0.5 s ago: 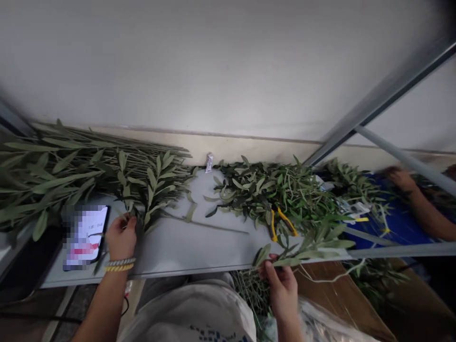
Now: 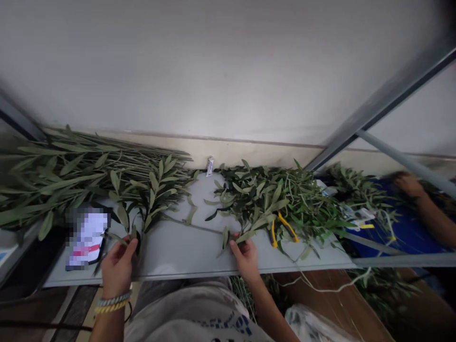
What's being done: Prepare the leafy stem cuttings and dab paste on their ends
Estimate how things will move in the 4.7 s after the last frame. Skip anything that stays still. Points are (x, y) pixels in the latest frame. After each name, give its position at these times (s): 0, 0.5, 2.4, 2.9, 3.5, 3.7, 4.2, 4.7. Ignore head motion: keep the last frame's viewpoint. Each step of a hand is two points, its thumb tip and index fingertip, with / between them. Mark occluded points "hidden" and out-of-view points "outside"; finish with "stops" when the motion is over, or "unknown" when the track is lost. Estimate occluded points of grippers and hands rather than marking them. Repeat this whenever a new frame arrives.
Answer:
leafy olive sprig: (260, 219) (253, 204) (247, 206) (247, 209) (213, 225) (211, 227) (214, 236) (203, 227)
leafy olive sprig: (125, 211) hidden (133, 193) stops
right hand: (232, 240)/(234, 235) (231, 228)/(232, 223) (230, 232)/(228, 225) (229, 234)/(229, 231) (200, 263)/(203, 261) (200, 269)/(204, 268) (201, 275)/(199, 275) (206, 268)/(200, 264)

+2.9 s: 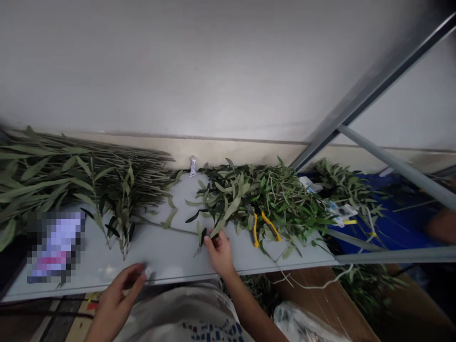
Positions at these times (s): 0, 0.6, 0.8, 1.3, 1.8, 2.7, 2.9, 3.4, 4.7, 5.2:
leafy olive sprig: (227, 211) (188, 229) (186, 231) (183, 242) (174, 232) (169, 244) (172, 244) (143, 248) (148, 230) (167, 232)
left hand: (146, 278)/(143, 268) (198, 198)/(191, 173) (186, 201)/(191, 203) (185, 213)/(188, 209) (164, 199)/(168, 198) (164, 217)/(162, 213) (168, 222)/(171, 213) (138, 230)/(142, 220) (158, 229)/(156, 216) (176, 233)/(175, 215)
right hand: (206, 237)/(207, 234) (171, 271)/(175, 269) (170, 277)/(175, 276) (172, 283)/(171, 283) (178, 276)/(173, 270) (172, 278)/(174, 279) (176, 280)/(177, 279) (158, 282)/(160, 277) (206, 213)/(204, 212) (201, 213)/(199, 213)

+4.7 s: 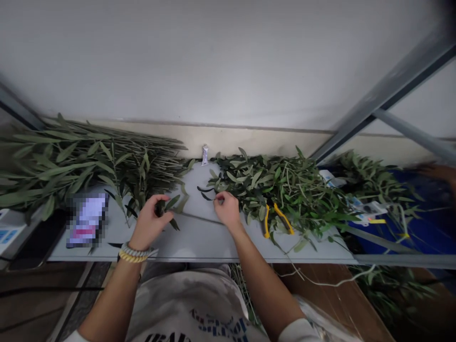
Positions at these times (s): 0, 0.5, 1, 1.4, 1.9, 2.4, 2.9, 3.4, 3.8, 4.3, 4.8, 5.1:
leafy olive sprig: (162, 211) (179, 214) (174, 217) (176, 220) (166, 221) (170, 222) (166, 220) (187, 216) (199, 221) (202, 221) (206, 217) (205, 217)
white and blue paste tube: (205, 154) (205, 154) (205, 154) (205, 154) (204, 153) (205, 162) (203, 212) (221, 205) (223, 209) stops
left hand: (171, 211)/(169, 199) (187, 216)/(187, 199) (181, 223)/(183, 208) (181, 227)/(185, 213) (170, 228)/(174, 211) (174, 229)/(179, 213) (173, 224)/(174, 206) (191, 222)/(192, 200) (201, 227)/(205, 203) (206, 229)/(210, 205) stops
right hand: (217, 200)/(214, 199) (212, 199)/(210, 200) (211, 196)/(208, 194) (208, 174)/(206, 171) (201, 162)/(199, 154) (203, 169)/(199, 165) (206, 218)/(208, 201) (222, 206)/(210, 216) (224, 207)/(217, 231) (223, 207)/(220, 228) (220, 207)/(218, 228) (219, 207)/(217, 226)

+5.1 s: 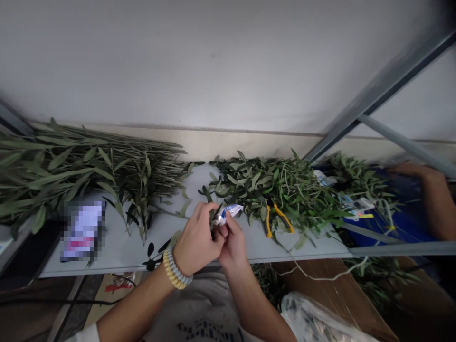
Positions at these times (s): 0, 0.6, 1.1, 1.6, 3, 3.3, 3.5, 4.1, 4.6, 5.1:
leafy olive sprig: (214, 220) (210, 221) (209, 222) (208, 223) (164, 218) (162, 220) (151, 232) (105, 269) (107, 240) (140, 223)
white and blue paste tube: (229, 213) (225, 214) (223, 215) (220, 215) (205, 159) (205, 156) (201, 156) stops
small green leaf tip: hidden hidden hidden hidden hidden hidden hidden (166, 200) (163, 206) (168, 222)
left hand: (214, 229)/(219, 208) (211, 230)/(215, 208) (210, 231)/(213, 209) (209, 232)/(213, 210) (167, 221)/(165, 204) (166, 224)/(164, 207) (157, 235)/(152, 217) (119, 266)/(111, 246) (117, 246)/(114, 223) (147, 228)/(144, 203)
right hand: (227, 209)/(226, 229) (222, 211)/(222, 227) (221, 211)/(220, 226) (220, 211)/(220, 228) (203, 159)/(205, 157) (202, 156)/(204, 156) (204, 158)/(214, 152) (166, 205)/(167, 204) (168, 208)/(165, 210) (168, 217)/(176, 218)

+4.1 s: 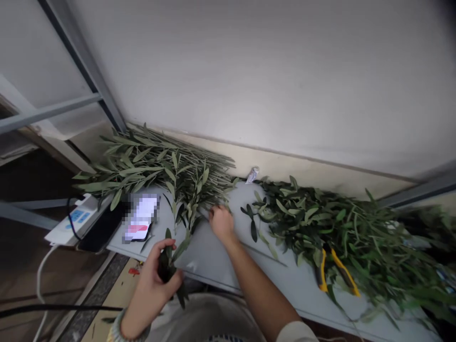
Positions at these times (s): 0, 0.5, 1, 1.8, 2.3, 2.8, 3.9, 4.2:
leafy olive sprig: (170, 264) (173, 236) (206, 230) (221, 239) (227, 240) (234, 243) stops
small green leaf tip: (212, 208) (209, 214) (231, 238) (246, 240) (246, 241) (248, 243) (258, 242) (253, 246)
left hand: (180, 266)/(174, 242) (180, 245)/(179, 222) (210, 237)/(213, 213) (224, 249)/(228, 223) (227, 249)/(235, 225) (231, 251)/(241, 230) (220, 245)/(229, 248) (215, 245)/(226, 247)
right hand: (212, 213)/(211, 212) (213, 217)/(210, 218) (235, 234)/(237, 236) (236, 240)/(239, 240) (236, 241)/(238, 243) (236, 243)/(239, 247) (246, 240)/(250, 243) (245, 243)/(248, 248)

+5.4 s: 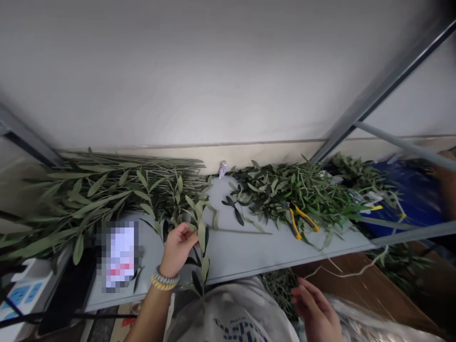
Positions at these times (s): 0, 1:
leafy olive sprig: (199, 242) (156, 260)
left hand: (202, 231)/(197, 234) (153, 254)/(149, 261)
right hand: (301, 286)/(301, 280) (160, 293)/(165, 290)

